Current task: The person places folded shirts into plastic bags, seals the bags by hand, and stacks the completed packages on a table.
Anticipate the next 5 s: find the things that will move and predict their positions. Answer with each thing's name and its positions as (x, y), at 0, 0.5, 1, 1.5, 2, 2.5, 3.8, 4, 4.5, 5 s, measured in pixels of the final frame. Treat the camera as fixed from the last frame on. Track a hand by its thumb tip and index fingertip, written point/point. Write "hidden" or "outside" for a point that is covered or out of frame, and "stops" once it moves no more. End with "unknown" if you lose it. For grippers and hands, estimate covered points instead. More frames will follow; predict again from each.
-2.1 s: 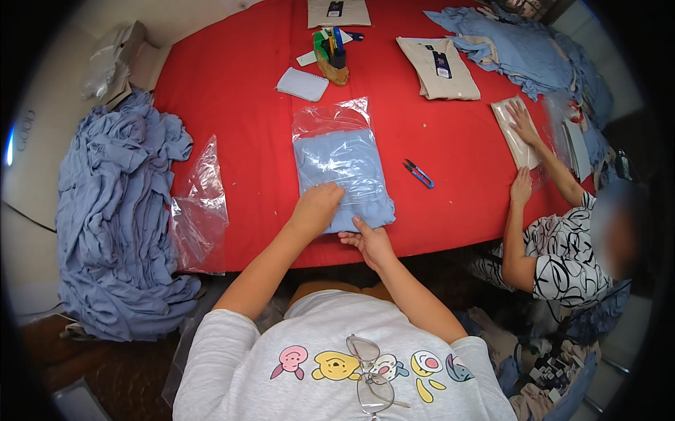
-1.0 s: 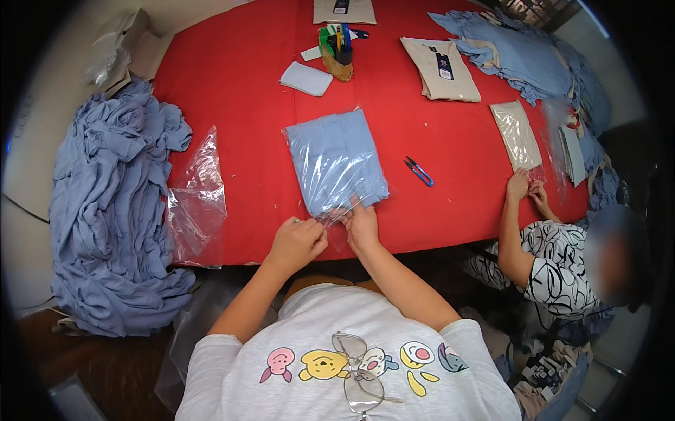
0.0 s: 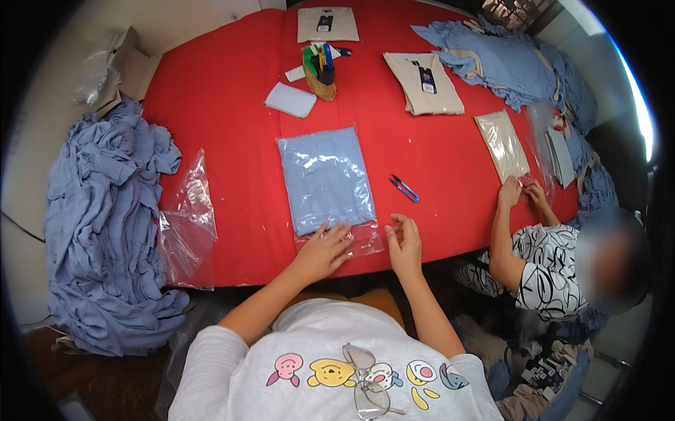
clear plastic bag: (328, 187) (328, 193) (328, 193) (328, 193) (330, 195) (327, 193) (333, 196) (333, 194) (332, 196) (333, 202)
left hand: (343, 252)/(351, 230) (321, 171)/(315, 145) (323, 174)/(316, 146) (343, 230)/(343, 195) (344, 230)/(345, 195) (355, 228)/(367, 205) (356, 228)/(368, 205) (356, 230)/(366, 203) (347, 228)/(354, 197) (316, 269)/(322, 237)
right hand: (389, 226)/(393, 217) (325, 169)/(326, 145) (325, 175)/(331, 149) (329, 260)/(327, 252) (342, 283)/(336, 274) (364, 249)/(359, 240) (366, 274)/(364, 267) (351, 282)/(350, 271) (315, 281)/(315, 277) (370, 280)/(356, 270)

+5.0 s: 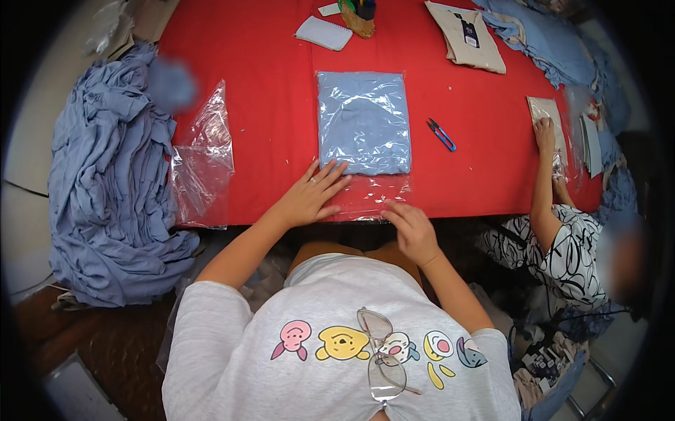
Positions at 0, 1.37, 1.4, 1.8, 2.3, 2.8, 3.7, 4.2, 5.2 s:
folded blue shirt: (364, 122) (366, 126) (365, 126) (366, 126) (366, 129) (366, 129) (366, 129) (366, 129) (366, 157)
clear plastic bag: (364, 139) (365, 140) (365, 140) (367, 140) (365, 144) (366, 131) (365, 126) (365, 126) (366, 157)
left hand: (340, 210)/(350, 175) (388, 130)/(393, 98) (387, 132)/(392, 99) (386, 150)/(390, 108) (328, 237)/(349, 189) (332, 177)/(334, 172) (368, 114)/(371, 87) (367, 119)/(368, 94) (333, 133)/(320, 124)
right hand: (398, 226)/(385, 213) (407, 212)/(401, 201) (406, 212)/(399, 200) (409, 215)/(400, 198) (410, 207)/(406, 197) (415, 168)/(414, 170) (367, 127)/(374, 95) (370, 134)/(375, 101) (385, 124)/(393, 110)

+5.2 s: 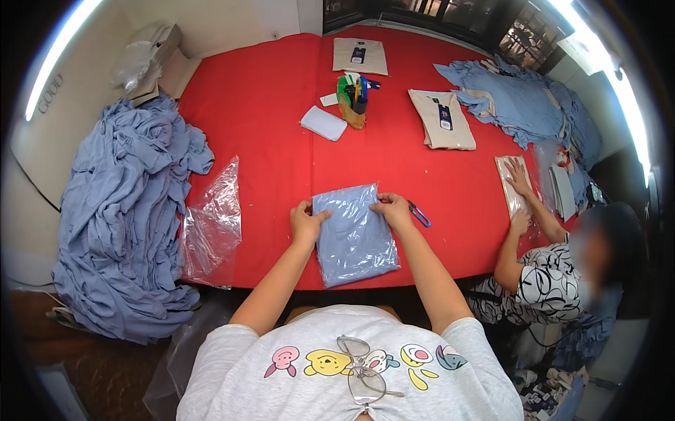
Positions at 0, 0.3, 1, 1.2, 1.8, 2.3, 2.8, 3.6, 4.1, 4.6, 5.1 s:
folded blue shirt: (354, 235) (357, 235) (342, 220) (342, 220) (342, 220) (342, 222) (344, 223) (417, 155) (431, 76) (414, 50) (391, 87)
clear plastic bag: (354, 235) (357, 235) (342, 220) (342, 220) (342, 220) (342, 222) (344, 223) (417, 155) (431, 76) (414, 50) (391, 87)
bagged beige shirt: (360, 56) (360, 56) (360, 56) (360, 56) (360, 56) (360, 56) (360, 56) (360, 56) (360, 56) (355, 54) (370, 22)
left hand: (327, 214)/(316, 205) (343, 206)/(338, 196) (315, 247)/(312, 228) (344, 233)/(345, 209) (344, 233)/(343, 210) (315, 214)/(298, 201) (317, 210)/(316, 210) (338, 173)/(347, 178) (317, 63)/(315, 71) (334, 53)/(332, 53) (340, 22)/(336, 20)
right hand: (370, 206)/(377, 193) (387, 203)/(387, 190) (384, 246)/(387, 226) (352, 232)/(354, 208) (354, 229)/(353, 209) (375, 209)/(367, 193) (388, 220)/(388, 208) (436, 170)/(430, 166) (444, 82)/(442, 83) (430, 62)/(424, 64) (416, 79)/(421, 80)

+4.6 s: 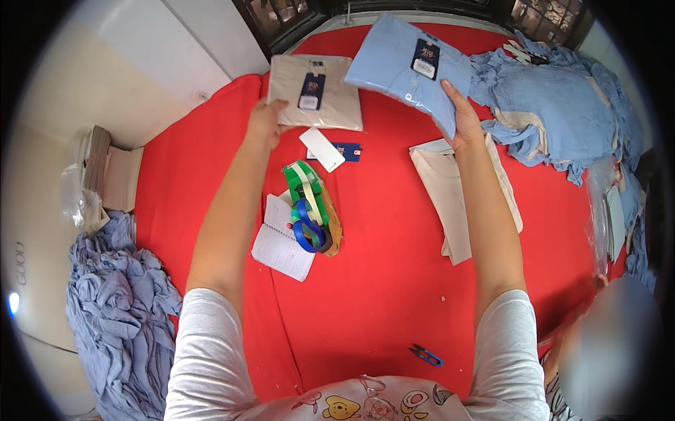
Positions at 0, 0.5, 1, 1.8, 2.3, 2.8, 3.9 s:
folded blue shirt: (409, 72) (378, 160) stops
clear plastic bag: (409, 72) (378, 160) stops
bagged beige shirt: (314, 92) (310, 35) (362, 103) stops
folded beige shirt: (462, 200) (462, 200) (469, 196) (334, 391) (339, 404) stops
clear plastic bag: (207, 360) (207, 360) (207, 360) (207, 360) (207, 360) (207, 360) (192, 376)
left hand: (284, 98)/(284, 95) (259, 54)/(257, 51) (297, 109)/(291, 107) (292, 378)/(310, 370) (307, 377)/(310, 369) (320, 413)/(317, 407) (188, 389)/(193, 373)
right hand: (444, 81)/(433, 80) (424, 116)/(433, 108) (491, 193)/(502, 191) (360, 388)/(365, 367) (384, 395)/(395, 385) (388, 396)/(395, 396) (303, 419)/(306, 401)

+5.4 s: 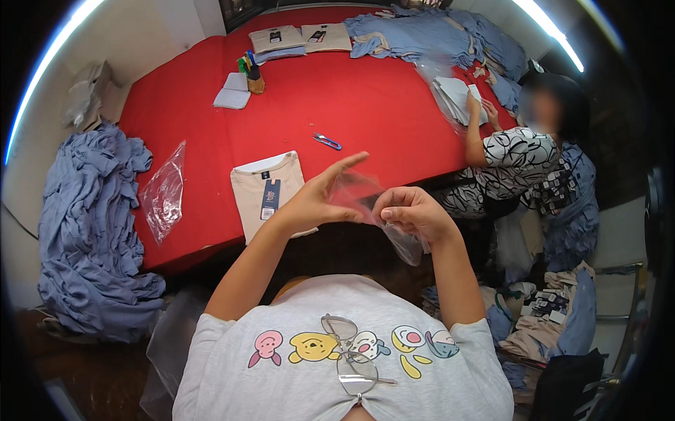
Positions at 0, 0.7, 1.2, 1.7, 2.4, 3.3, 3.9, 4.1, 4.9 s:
clear plastic bag: (378, 214) (359, 234) (316, 266) (301, 249) (285, 246) (285, 240) (283, 237) stops
left hand: (362, 215)/(362, 173) (315, 193)/(322, 208) (308, 282)/(299, 282) (278, 258)/(278, 260) (250, 249)/(251, 247) (250, 232)/(251, 234) (244, 227)/(243, 226) (247, 219)/(246, 216) (283, 186)/(277, 162)
right hand: (387, 215)/(383, 212) (392, 261)/(391, 255) (346, 270)/(346, 264) (332, 232)/(327, 234) (317, 227)/(318, 222) (317, 223)/(321, 219) (317, 217)/(320, 213) (312, 209)/(316, 206) (313, 206)/(316, 203)

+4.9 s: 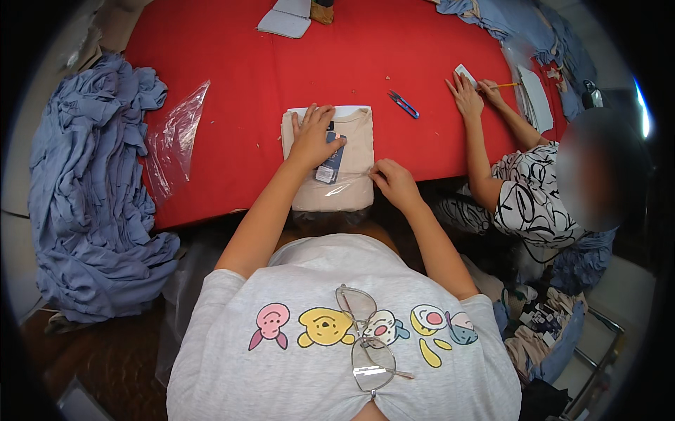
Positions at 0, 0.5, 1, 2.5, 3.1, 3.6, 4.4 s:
folded beige shirt: (329, 158) (331, 160) (332, 159) (320, 129) (324, 139) (318, 141) (317, 126)
clear plastic bag: (332, 200) (336, 199) (333, 195) (327, 176) (318, 81) (318, 81) (296, 82)
left hand: (339, 144)/(336, 113) (314, 167)/(309, 151) (297, 170)/(291, 167) (308, 149)/(301, 130) (269, 175)/(279, 170) (300, 181)/(299, 148) (327, 174)/(331, 136)
right hand: (373, 176)/(377, 173) (371, 168)/(375, 164) (372, 163)/(373, 158) (354, 144)/(348, 127) (394, 156)/(384, 144) (360, 175)/(367, 168) (348, 167)/(347, 161)

